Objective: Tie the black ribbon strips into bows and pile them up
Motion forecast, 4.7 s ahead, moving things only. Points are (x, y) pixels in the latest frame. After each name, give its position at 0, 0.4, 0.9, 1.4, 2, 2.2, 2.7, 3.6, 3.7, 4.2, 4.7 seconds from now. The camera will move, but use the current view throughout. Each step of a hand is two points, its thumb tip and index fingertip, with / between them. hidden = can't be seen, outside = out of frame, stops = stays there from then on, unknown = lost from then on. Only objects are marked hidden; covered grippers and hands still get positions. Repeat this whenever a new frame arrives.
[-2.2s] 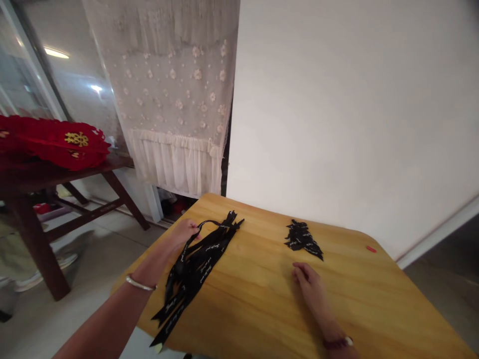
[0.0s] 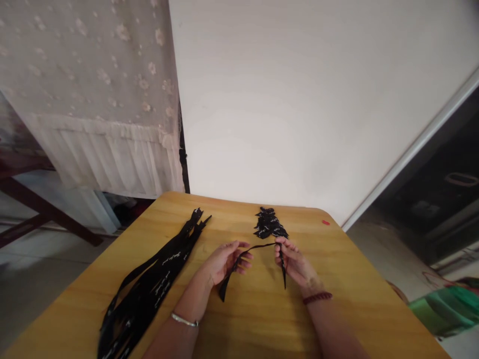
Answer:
left hand: (239, 242)/(248, 246) (237, 243)/(250, 247) (245, 257)/(251, 250) (243, 251)/(246, 245) (242, 245)/(240, 241) stops

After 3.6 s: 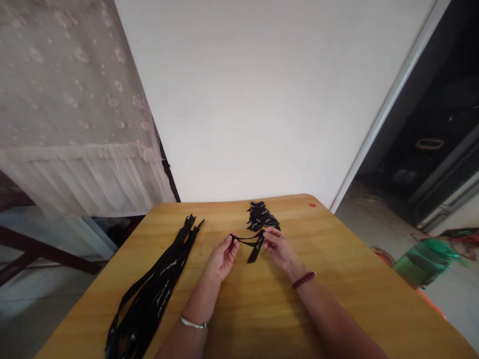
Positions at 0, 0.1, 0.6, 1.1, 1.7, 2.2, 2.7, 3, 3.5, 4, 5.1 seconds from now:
black ribbon strip with white lettering: (251, 240) (251, 238) (250, 242) (249, 240) (244, 241) (249, 240) (250, 246) (250, 243) (248, 251) (245, 256) (247, 259)
left hand: (231, 239)/(232, 235) (231, 239)/(232, 235) (232, 240)/(232, 237) (233, 240)/(234, 237) (229, 239)/(231, 236) (233, 234)/(235, 233) (233, 244)/(235, 241) (237, 248)/(237, 239) (231, 245)/(232, 241) (234, 250)/(235, 244) (239, 254)/(241, 251)
right hand: (265, 234)/(267, 233) (265, 234)/(268, 234) (265, 233)/(264, 227) (267, 231)/(269, 233) (262, 236)/(266, 235) (263, 236)/(268, 240) (265, 236)/(269, 238) (265, 235)/(267, 233) (265, 241)/(264, 238) (257, 246)/(256, 240) (253, 249)/(251, 248)

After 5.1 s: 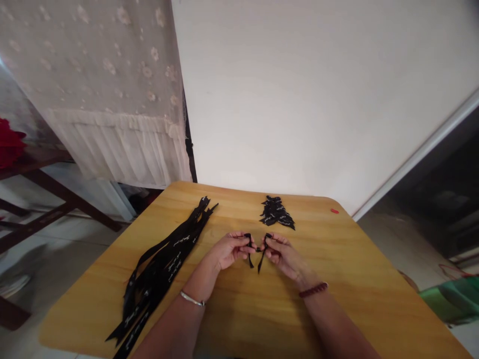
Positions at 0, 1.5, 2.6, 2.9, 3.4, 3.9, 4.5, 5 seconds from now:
left hand: (250, 242)/(253, 240) (254, 251)/(258, 246) (257, 243)/(256, 247) (261, 253)/(256, 244) (254, 246)/(253, 250) (256, 253)/(256, 248) (254, 255)/(255, 250) (255, 249)/(252, 245)
right hand: (267, 241)/(264, 240) (257, 253)/(251, 238) (258, 244)/(259, 245) (260, 245)/(261, 244) (259, 251)/(259, 251) (257, 247)/(259, 249) (257, 246)/(255, 249) (257, 244)/(254, 248)

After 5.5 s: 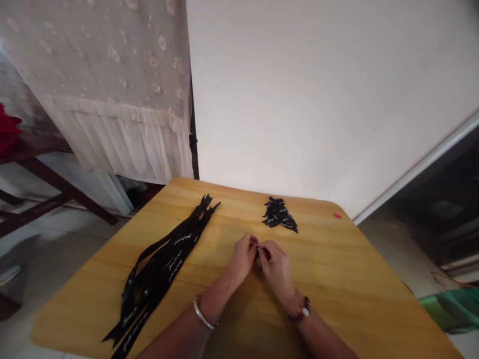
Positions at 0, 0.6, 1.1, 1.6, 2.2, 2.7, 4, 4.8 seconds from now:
black ribbon strip with white lettering: (258, 256) (259, 248) (258, 246) (255, 244) (266, 239) (261, 240) (265, 242) (259, 241)
left hand: (256, 245)/(259, 244) (257, 239)/(258, 241) (257, 237)/(255, 238) (253, 233)/(250, 235) (253, 237)/(252, 225) (257, 242)/(262, 236) (261, 240)/(261, 243) (257, 235)/(257, 238)
right hand: (261, 247)/(256, 251) (265, 246)/(262, 245) (265, 246)/(265, 247) (263, 248)/(264, 249) (270, 241)/(273, 241) (268, 242)/(267, 242) (264, 245)/(265, 249) (261, 248)/(260, 258)

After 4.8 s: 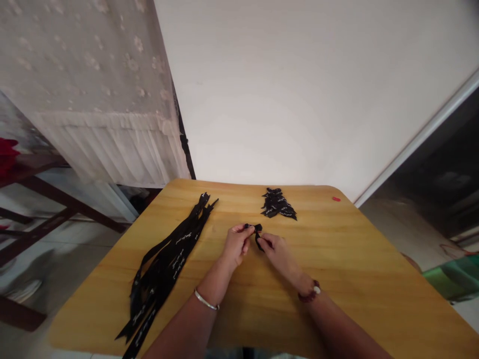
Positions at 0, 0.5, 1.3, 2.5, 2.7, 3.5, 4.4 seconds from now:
left hand: (255, 227)/(255, 230) (261, 233)/(259, 230) (261, 233)/(262, 232) (260, 231)/(264, 236) (259, 228)/(263, 235) (263, 234)/(261, 236) (262, 233)/(258, 233)
right hand: (260, 239)/(260, 249) (264, 232)/(264, 235) (265, 231)/(267, 237) (266, 228)/(267, 236) (262, 233)/(267, 240) (267, 228)/(266, 235) (268, 227)/(269, 236)

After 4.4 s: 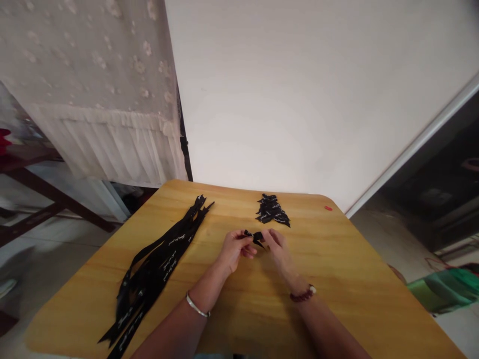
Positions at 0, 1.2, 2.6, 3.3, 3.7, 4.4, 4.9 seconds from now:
left hand: (256, 238)/(252, 238) (251, 242)/(251, 248) (253, 240)/(255, 245) (247, 238)/(248, 231) (254, 240)/(249, 240) (256, 243)/(254, 239) (251, 234)/(248, 237)
right hand: (262, 231)/(262, 241) (265, 234)/(263, 235) (257, 238)/(259, 242) (261, 237)/(264, 237) (263, 230)/(259, 240) (256, 238)/(258, 243) (261, 231)/(252, 244)

